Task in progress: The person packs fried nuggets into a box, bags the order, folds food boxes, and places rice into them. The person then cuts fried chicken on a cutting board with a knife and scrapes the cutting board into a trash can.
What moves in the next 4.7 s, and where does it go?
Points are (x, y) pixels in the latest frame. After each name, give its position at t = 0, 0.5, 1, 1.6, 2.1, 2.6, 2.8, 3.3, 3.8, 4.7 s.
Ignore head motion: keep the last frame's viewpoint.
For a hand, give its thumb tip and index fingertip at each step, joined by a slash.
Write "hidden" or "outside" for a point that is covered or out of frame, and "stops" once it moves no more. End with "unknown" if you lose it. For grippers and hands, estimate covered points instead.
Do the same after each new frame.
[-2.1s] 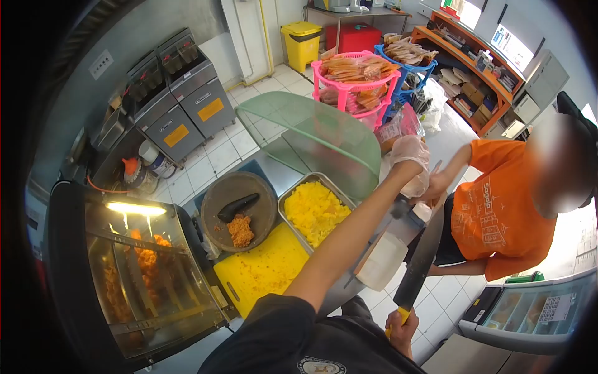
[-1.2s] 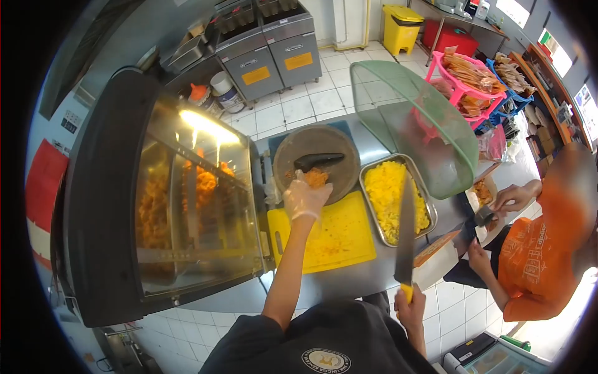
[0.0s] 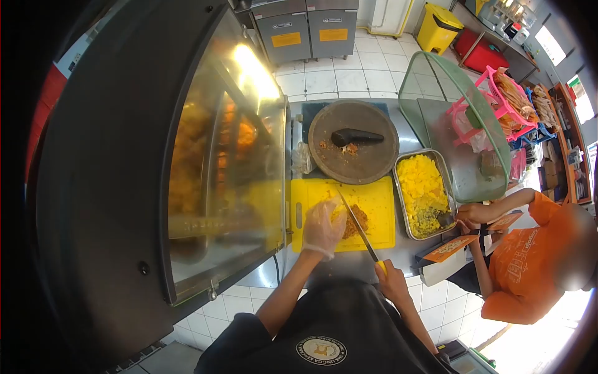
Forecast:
large knife with yellow handle: (362, 234) (362, 242) (357, 244) (360, 247) (353, 248) (377, 248) (378, 244) (381, 248) (374, 246) (384, 246)
left hand: (346, 214)/(342, 201) (375, 202)/(375, 188) (366, 198)/(363, 190) (367, 201)/(362, 191) (360, 202)/(360, 190) (380, 207)/(375, 202) (388, 207)/(387, 198) (393, 208)/(391, 199) (392, 204)/(393, 193) (344, 230)/(336, 220)
right hand: (376, 265)/(383, 266) (370, 262)/(378, 264) (365, 265)/(375, 265) (370, 269)/(381, 271) (363, 269)/(374, 270) (387, 270)/(397, 271) (387, 268)/(397, 271) (389, 271)/(397, 274) (380, 268)/(389, 272) (388, 274)/(395, 276)

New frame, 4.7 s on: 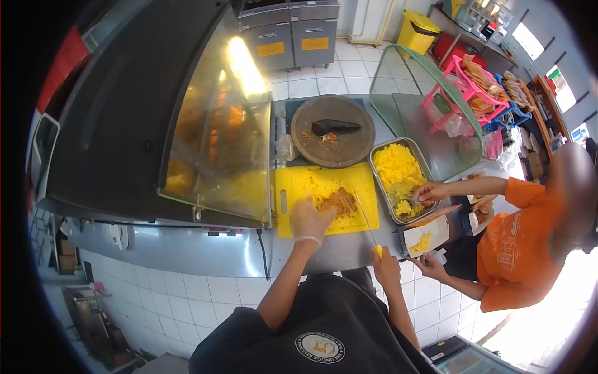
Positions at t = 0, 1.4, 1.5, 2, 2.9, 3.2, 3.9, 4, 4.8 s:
large knife with yellow handle: (367, 224) (379, 286) (389, 302) (435, 285) (374, 254) (350, 220) (356, 215) (350, 219) (356, 228)
fried chicken piece: (337, 203) (366, 244) (381, 265) (441, 235) (430, 229) stops
left hand: (326, 207)/(318, 198) (370, 258)/(372, 225) (383, 276)/(388, 245) (444, 248)/(450, 224) (331, 250)/(333, 250) (286, 239)/(288, 238) (287, 226)/(279, 227) (288, 226)/(281, 229) (297, 224)/(290, 228)
right hand: (373, 252)/(382, 255) (389, 287)/(386, 306) (402, 305)/(398, 324) (440, 294)/(431, 307) (388, 290)/(394, 285) (360, 254)/(365, 250) (352, 250)/(361, 252) (344, 253)/(354, 255) (356, 260)/(366, 259)

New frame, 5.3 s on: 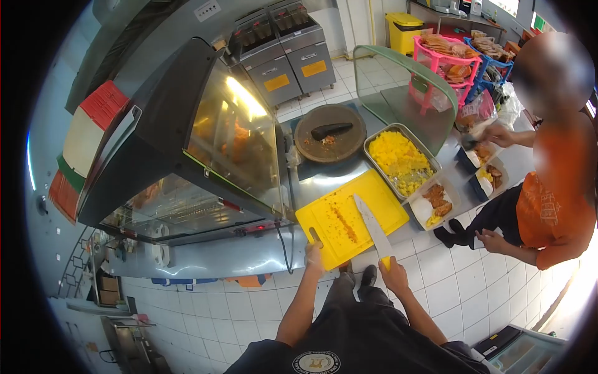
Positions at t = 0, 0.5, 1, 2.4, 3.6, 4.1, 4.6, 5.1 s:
large knife with yellow handle: (375, 233) (368, 268) (443, 349) (539, 332) hidden hidden hidden hidden
yellow cutting board: (352, 218) (343, 265) (394, 307) (580, 284) hidden hidden hidden hidden
left hand: (321, 243)/(321, 238) (314, 294)/(312, 285) (358, 332)/(358, 321) (582, 272)/(583, 271) unknown
right hand: (380, 264)/(390, 263) (381, 302)/(392, 299) (435, 368)/(423, 373) (530, 339)/(524, 340) unknown

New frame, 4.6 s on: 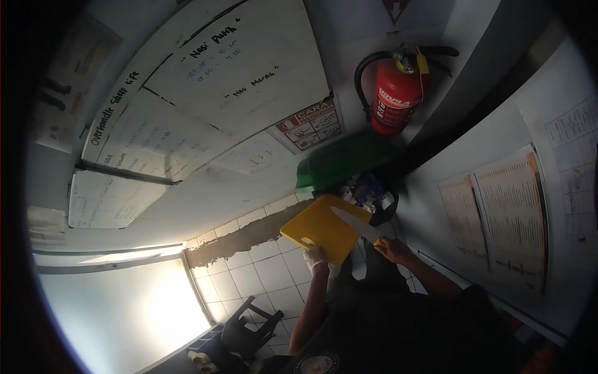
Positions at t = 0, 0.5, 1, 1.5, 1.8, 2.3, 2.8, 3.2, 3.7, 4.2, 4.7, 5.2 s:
large knife with yellow handle: (360, 227) (370, 225) (401, 287) (456, 334) (495, 321) (524, 316) (568, 293) (573, 300) (566, 312) (570, 314) hidden hidden
yellow cutting board: (326, 230) (318, 244) (341, 305) hidden hidden hidden (578, 262) (573, 296) (567, 311) (572, 306) stops
left hand: (318, 243)/(320, 245) (294, 259)/(297, 258) (377, 270)/(375, 268) (490, 301)/(487, 300) (521, 295)/(518, 294) (560, 269)/(557, 269) (579, 249)/(578, 250) (579, 284)/(577, 282) (571, 305)/(569, 301) (567, 301)/(567, 304) (579, 279)/(578, 279) (587, 258)/(585, 260)
right hand: (377, 245)/(381, 238) (372, 243)/(378, 241) (395, 302)/(399, 300) (446, 339)/(441, 341) (485, 328)/(480, 332) (519, 318)/(511, 322) (564, 293)/(560, 295) (571, 292)/(569, 295) (567, 302)/(563, 308) (572, 302)/(569, 307) (577, 290)/(576, 293) (583, 257)/(583, 258)

